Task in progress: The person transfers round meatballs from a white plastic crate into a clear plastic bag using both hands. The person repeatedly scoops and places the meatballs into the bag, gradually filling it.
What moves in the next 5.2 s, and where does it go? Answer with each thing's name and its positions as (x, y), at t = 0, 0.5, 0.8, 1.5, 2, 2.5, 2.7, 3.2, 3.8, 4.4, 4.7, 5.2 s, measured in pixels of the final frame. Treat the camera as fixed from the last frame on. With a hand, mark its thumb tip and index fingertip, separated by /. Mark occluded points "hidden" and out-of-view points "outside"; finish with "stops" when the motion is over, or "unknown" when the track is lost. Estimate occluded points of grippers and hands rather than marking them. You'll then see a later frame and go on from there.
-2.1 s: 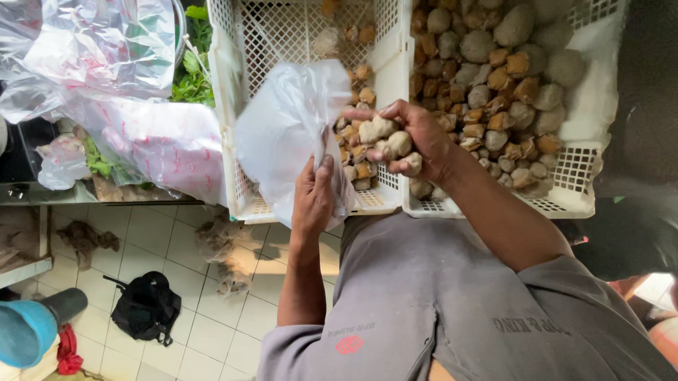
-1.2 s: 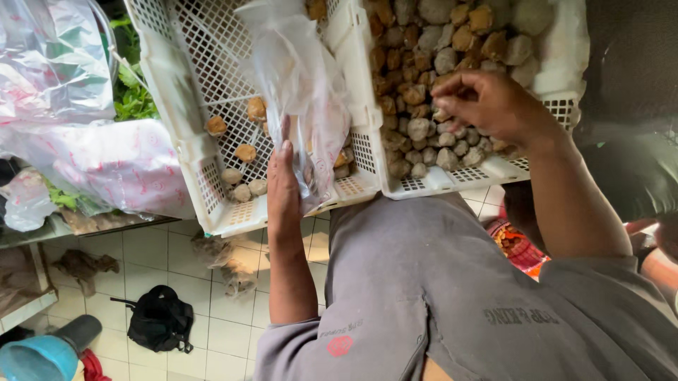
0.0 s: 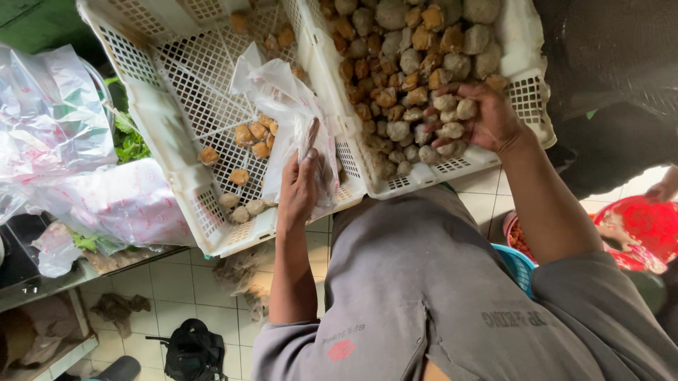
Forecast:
clear plastic bag: (291, 127) (291, 129) (289, 129) (297, 128) (311, 137) (299, 139) stops
handful of small grey meatballs: (452, 116) (422, 132) (437, 147) (432, 137) (319, 137) hidden hidden hidden hidden hidden hidden hidden
left hand: (313, 153)/(319, 135) (300, 160)/(291, 135) (291, 165)/(280, 140) (309, 171)/(313, 155) (294, 181)/(289, 153) (300, 181)/(296, 155) (305, 184)/(305, 159) (306, 177)/(303, 152) stops
right hand: (460, 89)/(435, 95) (418, 141)/(416, 117) (448, 148)/(433, 133) (449, 124)/(422, 112) (346, 103)/(325, 109) (398, 166)/(398, 153) (407, 172)/(402, 153) (409, 171)/(400, 152) (383, 144)/(384, 134) (388, 119)/(387, 113) (388, 140)/(395, 129) (386, 164)/(392, 151)

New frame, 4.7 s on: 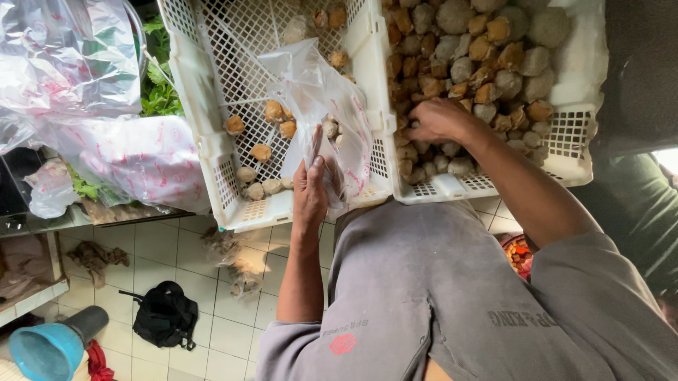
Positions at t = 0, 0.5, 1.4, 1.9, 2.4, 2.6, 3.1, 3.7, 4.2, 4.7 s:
clear plastic bag: (323, 122) (325, 120) (326, 118) (342, 125) (326, 119) (327, 121) (329, 124) (323, 125) stops
handful of small grey meatballs: (413, 139) (413, 144) (419, 127) (345, 119) hidden hidden hidden hidden hidden hidden
left hand: (318, 162)/(319, 134) (319, 158)/(319, 132) (332, 156)/(337, 131) (306, 158)/(306, 128) (323, 156)/(324, 126) (329, 157)/(333, 131) (330, 163)/(329, 136) (319, 158)/(319, 131) (319, 159)/(320, 127) (323, 156)/(322, 126)
right hand: (411, 135)/(419, 124) (404, 158)/(411, 147) (447, 112)/(404, 102) (398, 87)/(385, 90) (469, 146)/(475, 129) (465, 146)/(472, 129) (446, 127)/(458, 112) (452, 141)/(450, 122) (466, 138)/(457, 127) (429, 136)/(431, 119)

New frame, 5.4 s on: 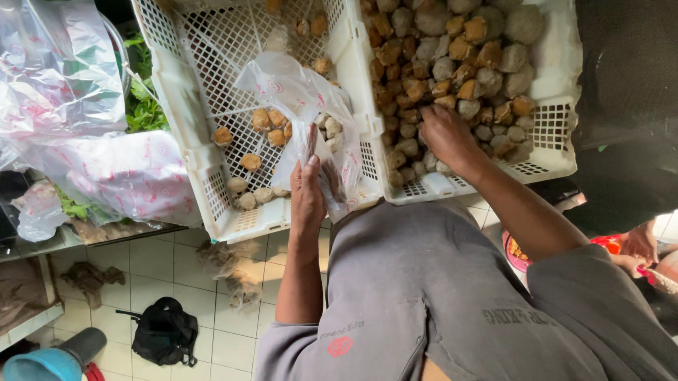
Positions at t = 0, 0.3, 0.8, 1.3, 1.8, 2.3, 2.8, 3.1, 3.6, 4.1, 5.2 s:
clear plastic bag: (309, 125) (308, 128) (309, 129) (309, 128) (308, 128) (341, 144) (314, 149) (314, 147) (313, 148) (319, 144) (321, 135)
handful of small grey meatballs: hidden hidden hidden (397, 119) (386, 140) (332, 143) hidden hidden hidden hidden hidden
handful of small grey meatballs: hidden hidden hidden hidden hidden hidden hidden hidden hidden (492, 121) (510, 120)
left hand: (313, 159)/(314, 134) (310, 162)/(313, 137) (311, 162)/(312, 133) (312, 161)/(314, 133) (323, 163)/(333, 145) (293, 164)/(292, 132) (281, 165)/(277, 133) (284, 162)/(281, 132) (284, 164)/(281, 132) (296, 149)/(292, 120) (302, 152)/(301, 120)
right hand: (424, 126)/(424, 120) (421, 131)/(427, 116) (389, 138)/(386, 108) (391, 129)/(391, 104) (395, 95)/(359, 117) (393, 114)/(377, 119) (412, 151)/(414, 151) (398, 151)/(409, 154) (400, 130)/(399, 114) (487, 129)/(496, 105) (499, 115)/(503, 100)

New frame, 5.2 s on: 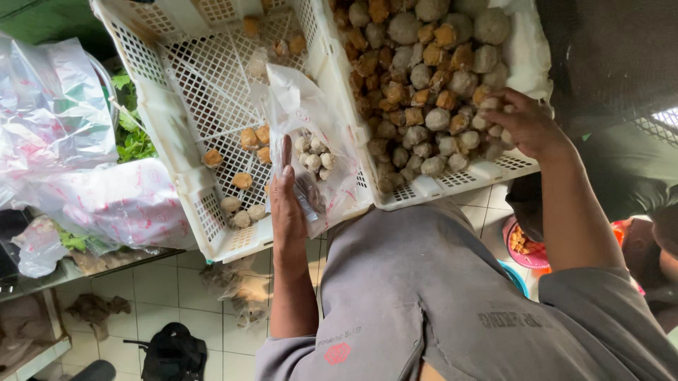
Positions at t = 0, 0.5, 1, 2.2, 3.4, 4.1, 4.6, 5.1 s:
clear plastic bag: (307, 148) (318, 147) (317, 160) (312, 159) (313, 158) (314, 158) (318, 159) (312, 152)
handful of small grey meatballs: (493, 119) (393, 137) (328, 157) hidden hidden hidden hidden hidden
handful of small grey meatballs: hidden hidden hidden hidden hidden (491, 144) (485, 118) (334, 163)
left hand: (289, 167)/(287, 136) (317, 178)/(319, 150) (302, 187)/(307, 155) (288, 182)/(287, 151) (290, 181)/(290, 151) (294, 180)/(293, 149) (299, 181)/(298, 149) (296, 183)/(300, 150)
right hand: (480, 114)/(484, 100) (412, 100)/(370, 115) (342, 166)/(316, 146) (464, 139)/(466, 130) (475, 151)/(474, 144) (483, 155)/(478, 141) (493, 101)/(466, 101) (344, 124)/(317, 135)

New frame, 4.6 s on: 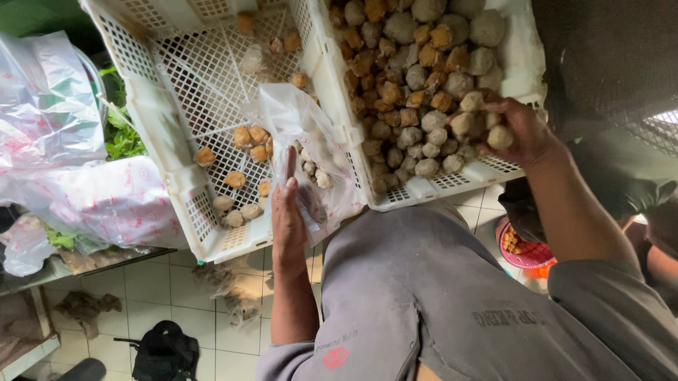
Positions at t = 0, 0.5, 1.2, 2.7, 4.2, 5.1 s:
clear plastic bag: (311, 159) (305, 153) (301, 160) (302, 162) (301, 161) (349, 167)
handful of small grey meatballs: (480, 120) (328, 163) hidden hidden hidden hidden
handful of small grey meatballs: hidden hidden hidden (481, 145) (497, 98) hidden
left hand: (292, 181)/(291, 149) (288, 183)/(293, 150) (269, 176)/(273, 152) (279, 180)/(285, 155) (269, 172)/(274, 144) (254, 192)/(284, 143)
right hand: (488, 103)/(461, 103) (338, 124)/(311, 135) (471, 146)/(482, 122) (474, 159)/(475, 143) (483, 110)/(483, 103) (467, 152)/(469, 144)

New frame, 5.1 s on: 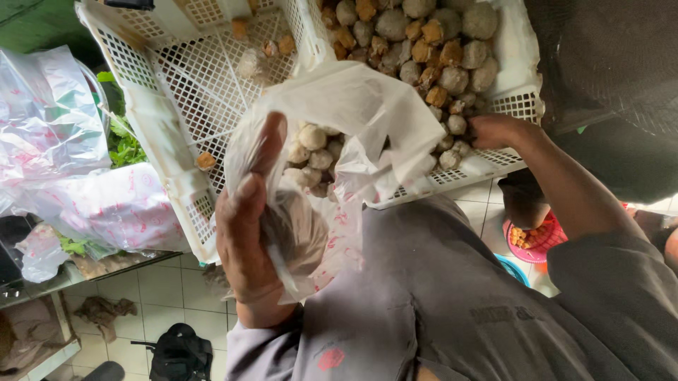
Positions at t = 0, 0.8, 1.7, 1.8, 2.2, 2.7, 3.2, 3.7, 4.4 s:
clear plastic bag: (334, 164) (373, 103) (373, 96) (371, 96) (389, 84) (361, 80) (362, 89) (373, 101) (380, 102)
handful of small grey meatballs: hidden (479, 129) (397, 125) (390, 124) (461, 133) (409, 146) (372, 155) (425, 147) hidden
left hand: (240, 192)/(270, 144) (318, 98)/(333, 79) (335, 101)/(351, 92) (332, 102)/(351, 94) (373, 51)/(396, 47) (297, 37)/(319, 24) (295, 59)/(318, 46) (319, 89)/(339, 81) (341, 85)/(358, 71)
right hand: (469, 147)/(471, 138) (475, 147)/(477, 123) (421, 103)/(394, 101) (391, 123)/(376, 103) (453, 132)/(449, 120) (377, 158)/(365, 158) (370, 167)/(367, 157) (451, 119)/(420, 129) (467, 122)/(480, 103)

